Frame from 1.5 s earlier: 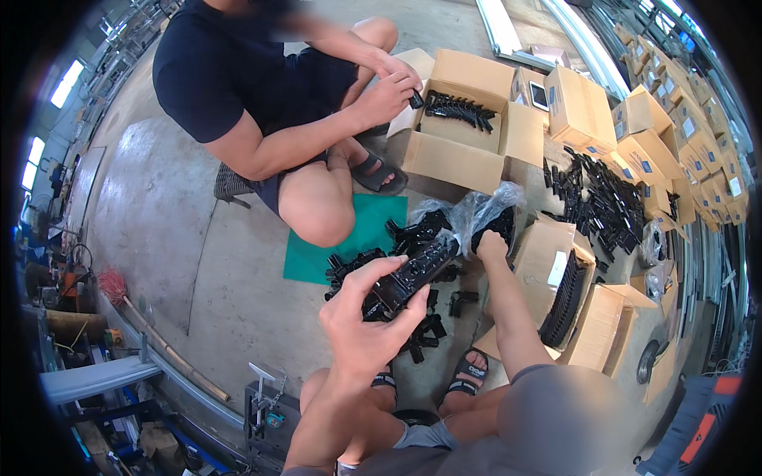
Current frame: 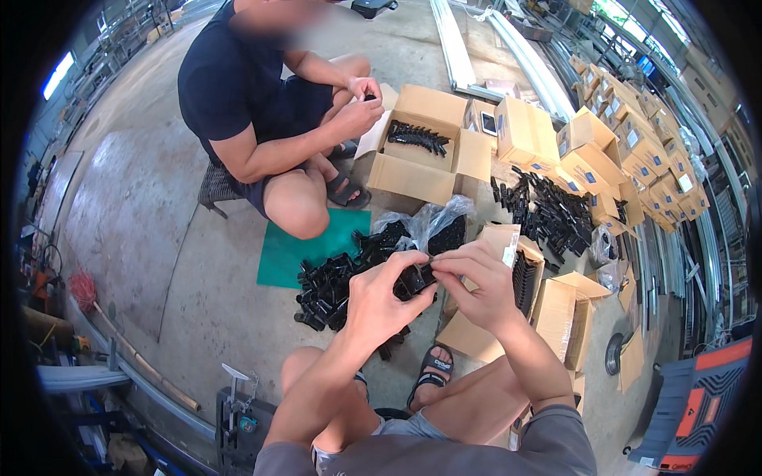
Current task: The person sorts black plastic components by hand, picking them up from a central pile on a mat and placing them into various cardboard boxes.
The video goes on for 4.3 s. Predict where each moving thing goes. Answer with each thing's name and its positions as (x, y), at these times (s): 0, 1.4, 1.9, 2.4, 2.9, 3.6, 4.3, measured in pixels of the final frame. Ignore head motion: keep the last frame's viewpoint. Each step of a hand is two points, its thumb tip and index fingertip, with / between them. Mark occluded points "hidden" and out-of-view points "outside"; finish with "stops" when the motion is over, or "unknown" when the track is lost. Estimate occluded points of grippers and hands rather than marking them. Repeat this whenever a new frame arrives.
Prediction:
black elbow pipe joint: (413, 280) (336, 257) (311, 253) (347, 246) (402, 267) (416, 267) (415, 265)
left hand: (430, 285)/(420, 257) (328, 248)/(326, 239) (296, 239)/(300, 238) (333, 235)/(331, 230) (391, 253)/(388, 242) (407, 260)/(401, 245) (404, 261)/(397, 245)
right hand: (442, 273)/(441, 263) (402, 253)/(399, 243) (398, 240)/(399, 237) (400, 223)/(399, 221) (428, 271)/(422, 265) stops

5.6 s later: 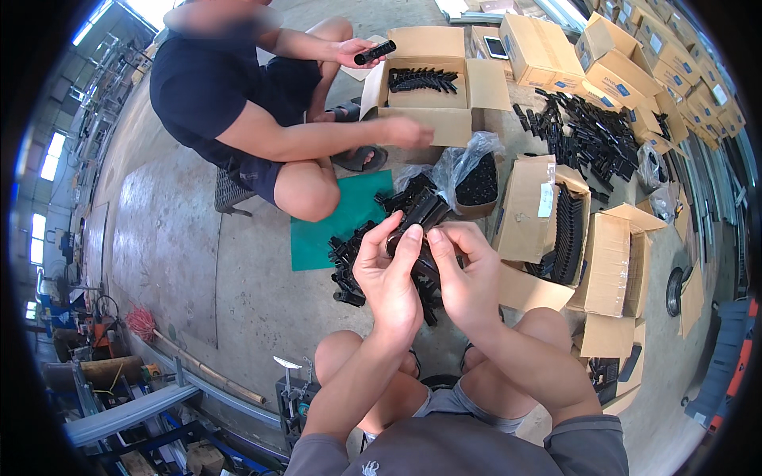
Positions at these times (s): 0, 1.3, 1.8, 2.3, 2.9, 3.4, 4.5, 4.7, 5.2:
left hand: (406, 232)/(396, 214) (413, 233)/(397, 213) (401, 232)/(391, 214) (402, 229)/(393, 212) (339, 236)/(323, 220) (341, 218)/(344, 210) (442, 98)/(419, 88) (447, 89)/(417, 75) (443, 94)/(427, 77)
right hand: (431, 238)/(430, 236) (431, 240)/(430, 232) (427, 237)/(423, 237) (441, 228)/(430, 232) (487, 204)/(470, 208) (549, 237)/(543, 240) (510, 206)/(517, 189) (511, 209)/(518, 191) (508, 213)/(516, 197)

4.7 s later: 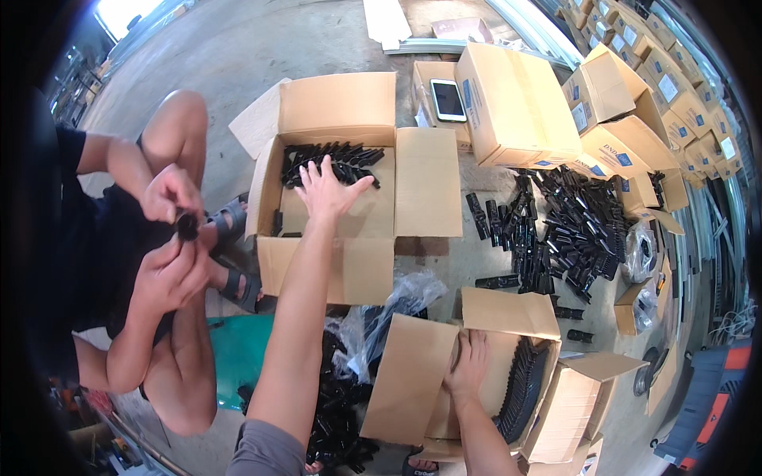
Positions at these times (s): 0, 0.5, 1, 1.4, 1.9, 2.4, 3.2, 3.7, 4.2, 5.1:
bunch of nested black joint halves: (345, 163) (355, 169) (356, 190) (350, 197) (384, 280) (476, 390) (464, 401) stops
black joint half: hidden hidden hidden hidden hidden hidden hidden hidden (478, 404) outside
left hand: (366, 182)/(323, 157) (365, 179)/(343, 151) (362, 203)/(349, 168) (356, 212)/(343, 177) (387, 296)/(387, 224) (468, 399)/(491, 373) (405, 466)/(382, 445) outside outside outside
right hand: (452, 355)/(463, 334) (448, 360)/(460, 339) (448, 361)/(461, 338) (447, 357)/(459, 334) (447, 348)/(459, 326) (506, 414)/(507, 410) (509, 412)/(509, 407) (463, 391)/(469, 392) (481, 405)/(473, 405) outside

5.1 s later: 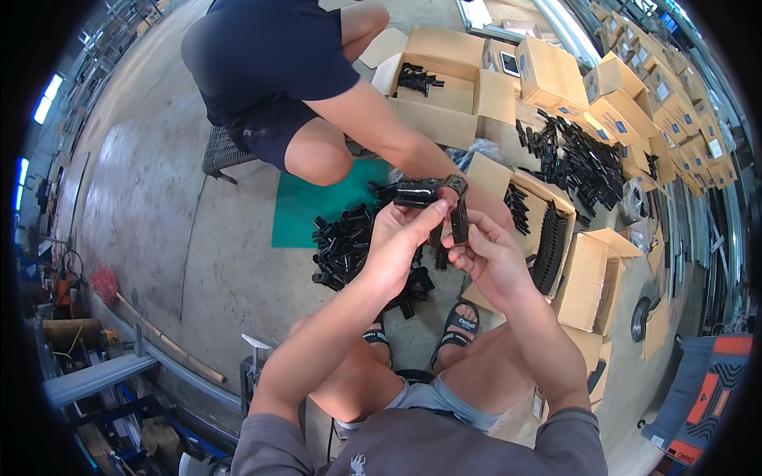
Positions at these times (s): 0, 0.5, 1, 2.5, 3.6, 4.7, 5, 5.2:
black joint half: (416, 193) (425, 199) (444, 225) (455, 257) (442, 226) (430, 256) (412, 274) (390, 265)
black joint half: (458, 212) (457, 217) (458, 225) (461, 257) (477, 234) (464, 263) (442, 279) (408, 266)
left hand: (445, 208)/(446, 197) (449, 213)/(447, 191) (465, 244)/(464, 224) (450, 281)/(452, 214) (451, 241)/(449, 211) (434, 269)/(431, 223) (417, 285)/(412, 246) (395, 275)/(391, 241)
right hand: (471, 224)/(452, 215) (466, 233)/(464, 217) (473, 235)/(470, 215) (455, 269)/(458, 260) (475, 247)/(470, 228) (466, 276)/(463, 247) (453, 284)/(441, 259) (434, 261)/(424, 261)

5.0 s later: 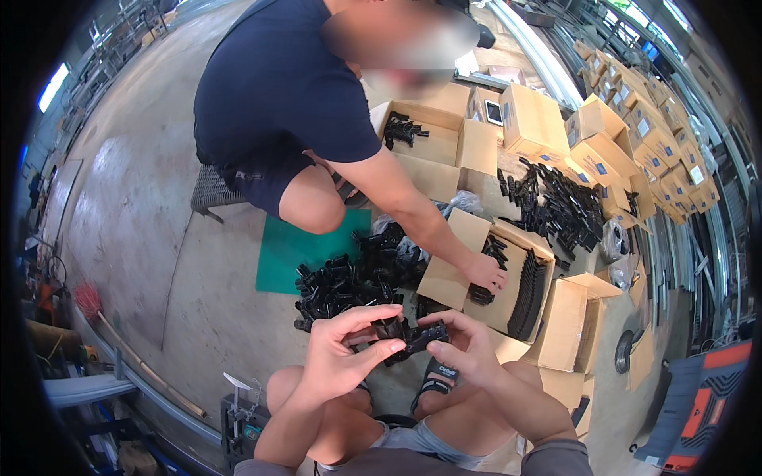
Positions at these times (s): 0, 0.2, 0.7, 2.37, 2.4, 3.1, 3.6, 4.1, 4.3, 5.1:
black joint half: (394, 332) (373, 324) (366, 316) (391, 278) (394, 280) (434, 307) (438, 316) (448, 330) (450, 329) (442, 318)
black joint half: (423, 337) (390, 325) (369, 320) (407, 272) (411, 274) (468, 312) (471, 327) (477, 333) (477, 330) (465, 316)
left hand: (399, 344)/(395, 308) (378, 334)/(375, 302) (370, 325)/(371, 301) (362, 266)/(373, 249) (370, 268)/(381, 252) (434, 305)/(425, 268) (439, 320)/(433, 279) (443, 340)/(442, 298) (444, 341)/(445, 303) (438, 328)/(441, 297)
right hand: (433, 341)/(422, 317) (416, 316)/(406, 315) (429, 242)/(432, 237) (437, 309)/(428, 298) (439, 310)/(431, 300) (464, 327)/(493, 294) (470, 337)/(494, 314) (464, 344)/(472, 328) (464, 340)/(473, 326) (454, 331)/(460, 314)

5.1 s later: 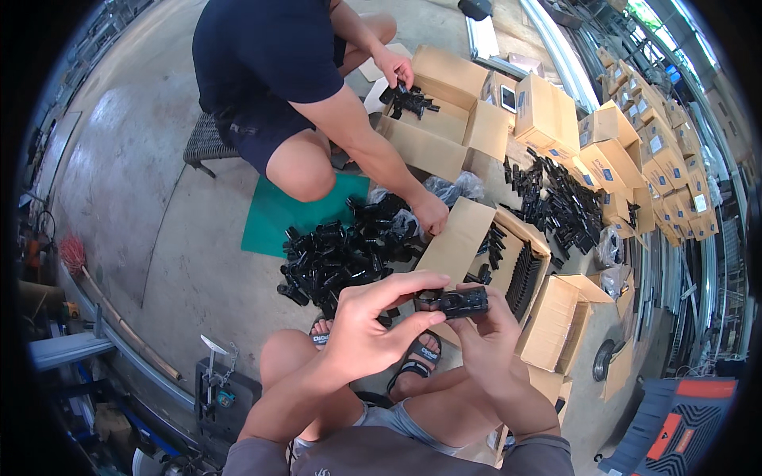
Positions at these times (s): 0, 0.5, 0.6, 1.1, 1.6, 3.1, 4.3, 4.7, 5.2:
black joint half: (437, 301) (427, 304) (427, 304) (427, 318) (427, 321) (306, 252) (307, 229) (348, 231) (399, 264)
black joint half: (462, 302) (457, 318) (456, 322) (461, 333) (464, 333) (330, 251) (327, 230) (365, 238) (409, 266)
left hand: (433, 313)/(441, 279) (429, 318)/(431, 262) (433, 324)/(438, 270) (444, 348)/(435, 310) (447, 349)/(444, 315) (322, 258)/(310, 225) (320, 242)/(313, 209) (354, 243)/(350, 212) (409, 281)/(416, 252)
right hand: (447, 315)/(455, 298) (447, 328)/(455, 325) (446, 331)/(457, 328) (447, 341)/(457, 336) (457, 336)/(469, 337) (402, 208)/(401, 206) (389, 209)/(388, 203) (404, 224)/(400, 218) (425, 283)/(427, 273)

